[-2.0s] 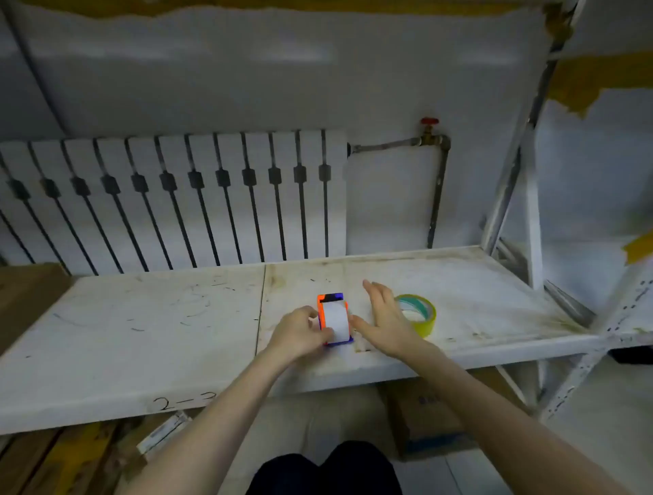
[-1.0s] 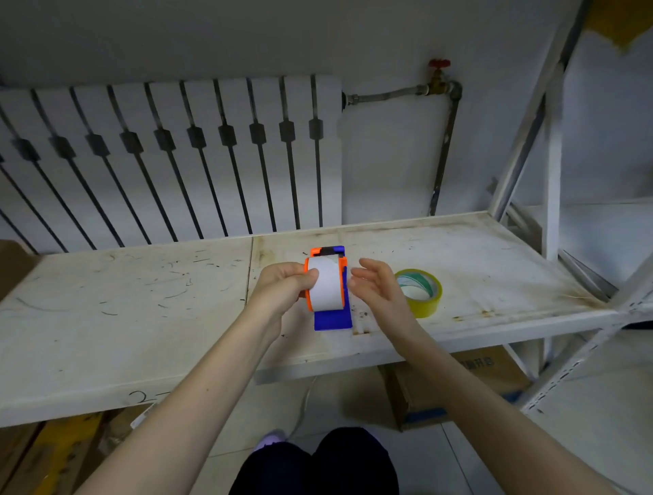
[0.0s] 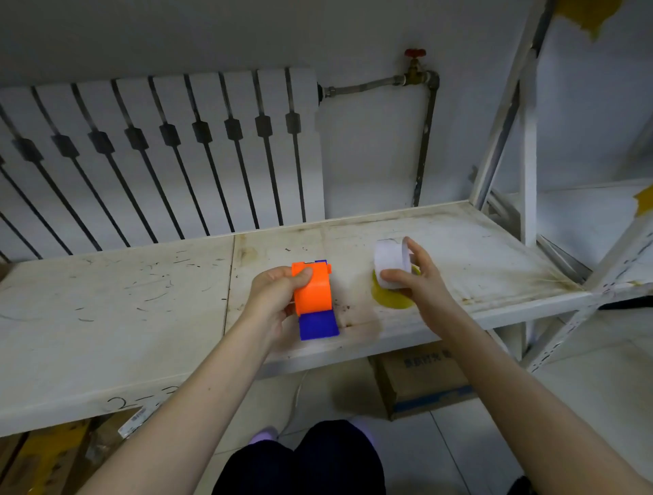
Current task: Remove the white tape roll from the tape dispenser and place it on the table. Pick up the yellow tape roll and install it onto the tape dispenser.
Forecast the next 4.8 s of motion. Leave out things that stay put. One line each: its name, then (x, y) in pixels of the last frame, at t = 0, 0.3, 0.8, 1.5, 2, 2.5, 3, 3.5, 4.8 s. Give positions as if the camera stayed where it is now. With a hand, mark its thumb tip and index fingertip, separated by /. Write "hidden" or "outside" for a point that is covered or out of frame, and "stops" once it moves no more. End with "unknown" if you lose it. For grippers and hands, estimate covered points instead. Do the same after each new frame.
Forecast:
orange and blue tape dispenser: (314, 296) (315, 296) (315, 295) (310, 301) (296, 274) (275, 246) (269, 255) (263, 265) (289, 281)
white tape roll: (392, 263) (455, 258) (477, 271) stops
yellow tape roll: (394, 290) (394, 290) (394, 290) (397, 281) (355, 266) (313, 257) (308, 268) (296, 276) (282, 295)
left hand: (312, 269)/(306, 270) (316, 271)/(311, 269) (309, 277)/(307, 276) (301, 295)/(302, 288) (287, 277)/(292, 264) (285, 275)/(290, 265) (275, 271)/(286, 273) (254, 273)/(270, 269) (283, 292)/(294, 285)
right hand: (378, 273)/(401, 241) (436, 263)/(484, 246) (463, 283)/(501, 258) (386, 290)/(388, 293) (377, 255)/(361, 262) (336, 249)/(318, 255) (323, 266)/(313, 254) (309, 286)/(308, 252) (328, 292)/(303, 308)

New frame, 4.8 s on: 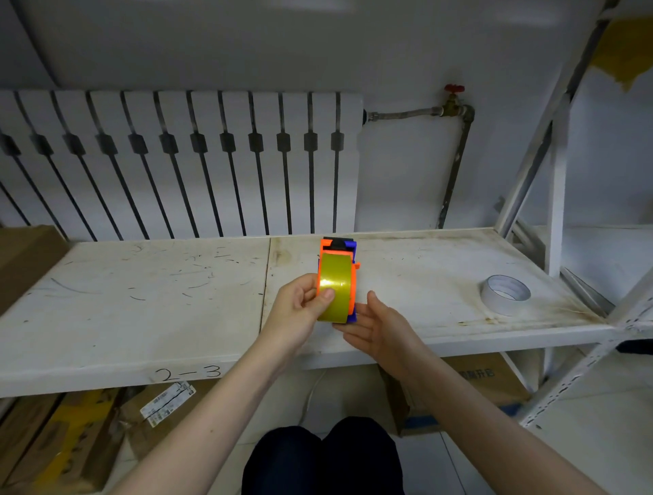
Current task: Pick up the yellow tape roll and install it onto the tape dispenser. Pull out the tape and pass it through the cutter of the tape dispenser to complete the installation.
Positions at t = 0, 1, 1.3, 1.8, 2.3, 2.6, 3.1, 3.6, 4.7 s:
orange and blue tape dispenser: (339, 278) (341, 306) (341, 311) (336, 327) (338, 333) (338, 333) (344, 327) (339, 328) (335, 323)
yellow tape roll: (335, 288) (337, 326) (336, 330) (330, 328) (327, 321) (329, 319) (326, 321) (322, 321) (291, 310)
left hand: (333, 287)/(343, 282) (341, 324)/(337, 330) (337, 330)/(336, 331) (336, 320)/(334, 328) (342, 330)/(326, 299) (337, 336)/(330, 301) (334, 336)/(323, 298) (320, 333)/(320, 299) (343, 311)/(349, 292)
right hand: (367, 293)/(341, 306) (351, 298)/(348, 291) (349, 302)/(346, 300) (352, 295)/(347, 300) (338, 290)/(343, 296) (341, 291)/(343, 294) (356, 267)/(355, 269) (371, 247)/(370, 247) (385, 303)/(395, 306)

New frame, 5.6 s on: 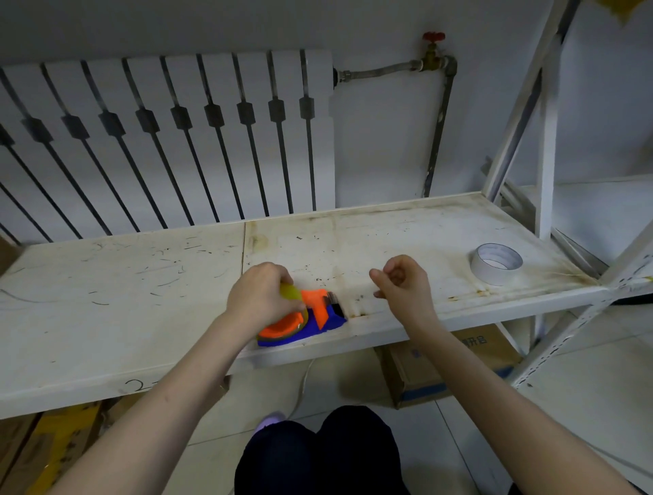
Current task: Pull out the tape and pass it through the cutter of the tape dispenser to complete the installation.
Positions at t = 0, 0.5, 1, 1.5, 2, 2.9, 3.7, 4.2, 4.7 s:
orange and blue tape dispenser: (304, 317) (312, 322) (310, 326) (317, 326) (317, 326) (318, 329) (320, 329) (311, 325) (308, 327)
yellow tape roll: (285, 311) (293, 310) (294, 313) (268, 303) stops
left hand: (305, 304)/(291, 281) (306, 316)/(303, 285) (306, 317)/(299, 287) (321, 314)/(338, 286) (327, 326)/(333, 310) (323, 330)/(327, 328) (322, 332)/(323, 320) (313, 336)/(322, 311) (323, 332)/(326, 320)
right hand: (375, 270)/(383, 274) (353, 237)/(362, 240) (356, 231)/(364, 232) (378, 297)/(393, 298) (364, 318)/(378, 317) (361, 326)/(374, 321) (369, 311)/(382, 309) (366, 310)/(378, 308) (373, 312)/(383, 308)

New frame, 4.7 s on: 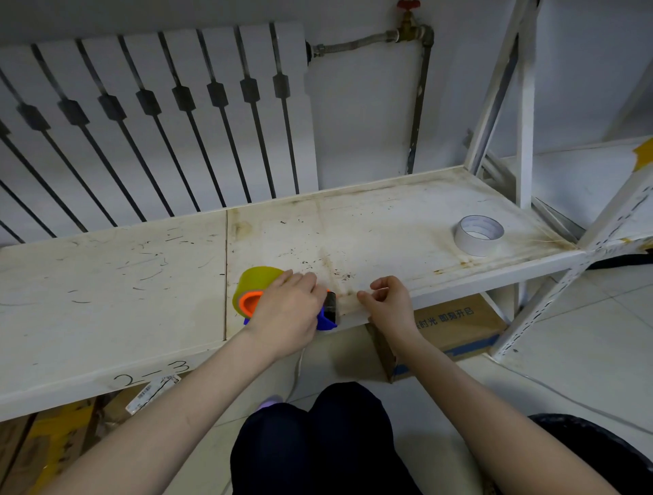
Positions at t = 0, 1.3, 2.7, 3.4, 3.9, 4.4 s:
orange and blue tape dispenser: (296, 308) (316, 292) (312, 286) (305, 281) (299, 277) (302, 263)
yellow tape roll: (257, 290) (254, 294) hidden (292, 306) (288, 306) (300, 290)
left hand: (311, 312)/(313, 301) (339, 315)/(329, 275) (332, 300)/(318, 255) (330, 282)/(310, 246) (325, 261)/(294, 241) (311, 228)/(278, 229)
right hand: (360, 290)/(370, 285) (371, 263)/(384, 258) (339, 271)/(341, 276) (328, 273)/(323, 285) (321, 268)/(304, 258) (295, 301)/(319, 245)

